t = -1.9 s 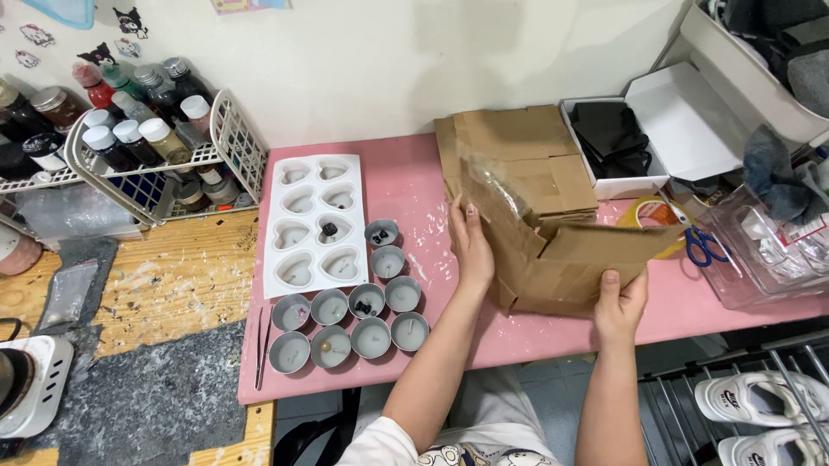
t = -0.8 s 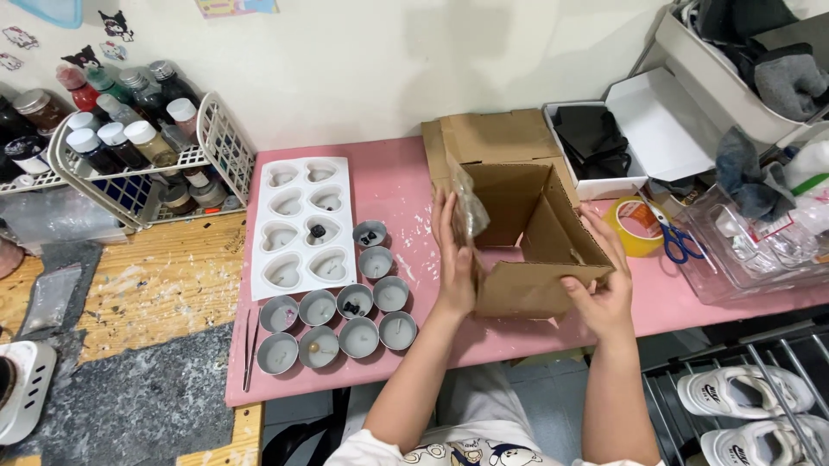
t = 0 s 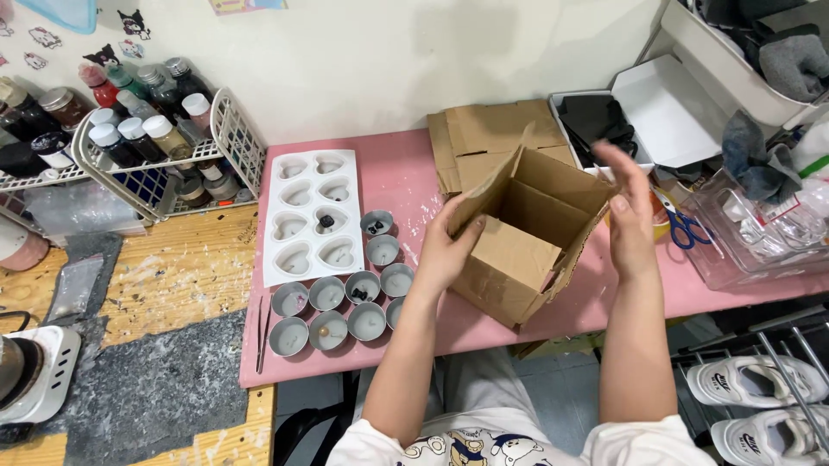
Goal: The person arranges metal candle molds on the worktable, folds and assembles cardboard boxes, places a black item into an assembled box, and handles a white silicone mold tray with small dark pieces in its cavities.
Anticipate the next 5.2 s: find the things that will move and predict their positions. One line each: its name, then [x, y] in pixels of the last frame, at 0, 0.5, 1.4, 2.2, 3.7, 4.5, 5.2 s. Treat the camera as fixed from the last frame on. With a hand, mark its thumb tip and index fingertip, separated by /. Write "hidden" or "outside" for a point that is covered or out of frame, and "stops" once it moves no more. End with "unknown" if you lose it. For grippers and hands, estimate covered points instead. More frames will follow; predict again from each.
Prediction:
brown cardboard box: [528, 239] [537, 268] [509, 260] [504, 264] [501, 259] stops
left hand: [483, 221]/[478, 194] [503, 221]/[496, 201] [474, 210]/[469, 199] [511, 268]/[494, 232] [508, 276]/[502, 240] [512, 284]/[509, 238] [519, 274]/[501, 241]
right hand: [620, 196]/[612, 155] [588, 232]/[582, 221] [542, 246]/[562, 231] [525, 229]/[539, 191] [535, 257]/[519, 240] [533, 231]/[543, 251] [530, 235]/[533, 238]

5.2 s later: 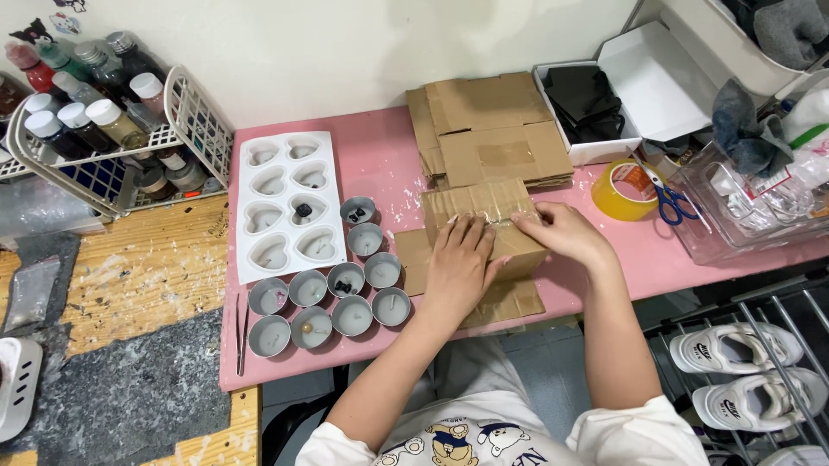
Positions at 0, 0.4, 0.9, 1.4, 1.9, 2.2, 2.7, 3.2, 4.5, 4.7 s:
brown cardboard box: [486, 239] [486, 238] [483, 238] [490, 236] [486, 238] [486, 238] [500, 252] [541, 209] [533, 217] [545, 203]
left hand: [507, 259]/[487, 226] [504, 266]/[485, 224] [517, 279]/[502, 230] [519, 271]/[498, 227] [510, 256]/[490, 228] [509, 260]/[485, 230] [475, 252]/[446, 224] [479, 247]/[453, 216] [452, 232]/[482, 217] [454, 235]/[471, 226]
right hand: [517, 218]/[519, 220] [510, 221]/[514, 230] [510, 214]/[524, 205] [484, 195]/[481, 186] [481, 195]/[472, 181] [483, 190]/[477, 168] [549, 246]/[537, 230] [548, 284]/[589, 250] [521, 294]/[569, 248] [542, 289]/[588, 252]

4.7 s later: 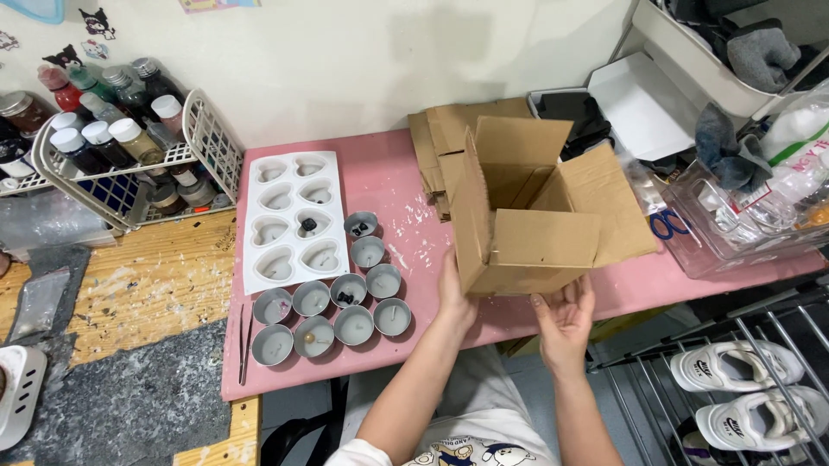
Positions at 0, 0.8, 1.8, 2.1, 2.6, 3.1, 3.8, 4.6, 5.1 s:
brown cardboard box: [538, 217] [498, 238] [491, 247] [493, 249] [508, 232] [502, 225] [510, 227] stops
left hand: [452, 248]/[468, 240] [478, 240]/[474, 227] [486, 324]/[497, 317] [500, 304]/[482, 280] [462, 255]/[470, 249] [474, 255]/[470, 233] [502, 291]/[472, 231] [484, 287]/[479, 228] [498, 281]/[478, 232]
right hand: [535, 299]/[578, 264] [557, 232]/[550, 210] [503, 226]/[480, 178] [499, 213]/[504, 201] [546, 230]/[554, 225] [512, 222]/[515, 201] [482, 266]/[494, 249] [586, 121]/[573, 106] [588, 133]/[588, 134]

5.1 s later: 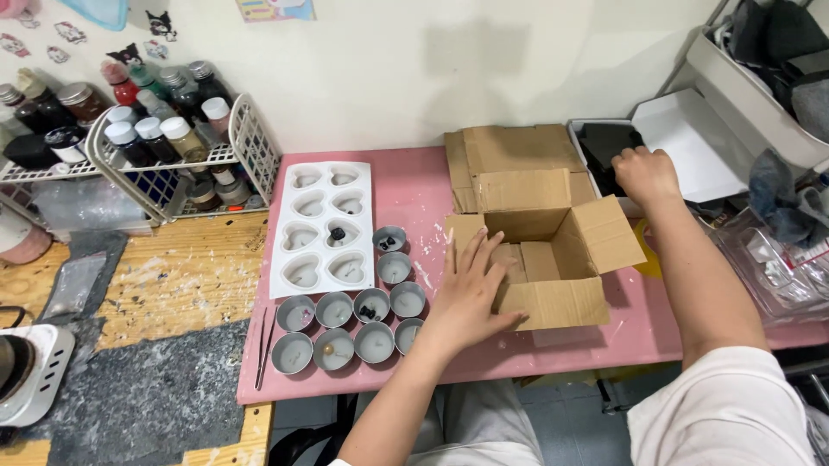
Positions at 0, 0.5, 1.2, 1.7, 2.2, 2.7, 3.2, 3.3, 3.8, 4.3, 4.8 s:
brown cardboard box: [538, 255] [538, 262] [592, 239] stops
small black paper bag: [609, 150] [490, 175] [444, 279] [400, 290] stops
gray heart-shaped candle: [302, 273] [302, 273] [302, 273] [302, 273] [302, 273] [302, 273] [288, 270] [288, 271] [294, 269] [294, 258] [391, 216]
left hand: [524, 316]/[507, 264] [509, 303]/[495, 262] [321, 296]/[316, 281] [273, 277]/[258, 279] [284, 263]/[273, 255] [277, 262]/[270, 261] [282, 259]/[274, 259] [283, 260]/[275, 258] [284, 260]/[276, 258] [278, 266]/[270, 263] [272, 273]/[245, 254]
right hand: [627, 170]/[627, 171] [529, 184]/[519, 165] [492, 267]/[483, 260] [385, 271]/[366, 261] [296, 255]/[295, 244] [293, 251]/[293, 242] [296, 269]/[276, 259] [296, 274]/[278, 259] [302, 269]/[289, 263] [301, 251]/[297, 242] [397, 220]/[396, 200]

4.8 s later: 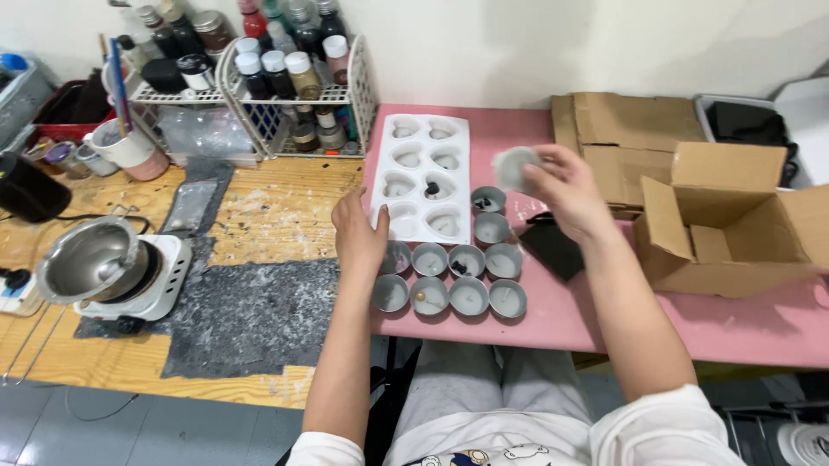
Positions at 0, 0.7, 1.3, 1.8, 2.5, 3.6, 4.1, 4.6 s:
small black paper bag: [553, 246] [580, 235] [623, 241] [614, 258] [606, 256] [623, 281] [615, 284] [601, 269]
white silicone heart mold tray: [422, 177] [443, 175] stops
gray heart-shaped candle: [517, 170] [604, 268] [630, 296] [618, 259] [592, 250] hidden hidden hidden
left hand: [385, 211]/[363, 188] [584, 272]/[571, 218] [613, 274]/[583, 205] [618, 295]/[586, 241] [611, 292]/[572, 260] [598, 298]/[609, 260] [595, 275]/[580, 239] [580, 270]/[572, 241]
right hand: [525, 174]/[525, 154] [613, 272]/[616, 259] [645, 305]/[645, 289] [630, 265]/[647, 256] [604, 254]/[618, 251] [614, 286]/[616, 274] [600, 286]/[602, 267] [600, 272]/[606, 260]

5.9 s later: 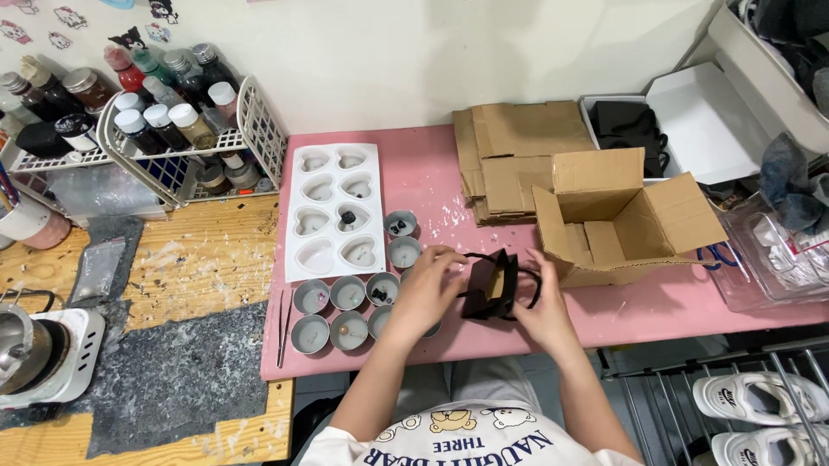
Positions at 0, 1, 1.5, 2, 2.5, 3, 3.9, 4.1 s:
brown cardboard box: [609, 227] [609, 227] [609, 227] [616, 224] [549, 259] [535, 253] [531, 253] [528, 250]
small black paper bag: [491, 286] [491, 283] [511, 292] [719, 200] [576, 245] [515, 259] [511, 273] [511, 273]
left hand: [464, 278]/[463, 259] [474, 280]/[479, 274] [490, 296]/[489, 247] [588, 280]/[598, 250] [516, 312]/[530, 292] [501, 315]/[517, 287] [531, 313]/[515, 278] [535, 316]/[512, 278]
right hand: [512, 298]/[531, 249] [510, 301]/[509, 271] [533, 310]/[538, 283] [728, 221]/[767, 223] [600, 245]/[601, 222] [524, 257]/[531, 240] [421, 230]/[393, 211] [418, 235]/[390, 214]

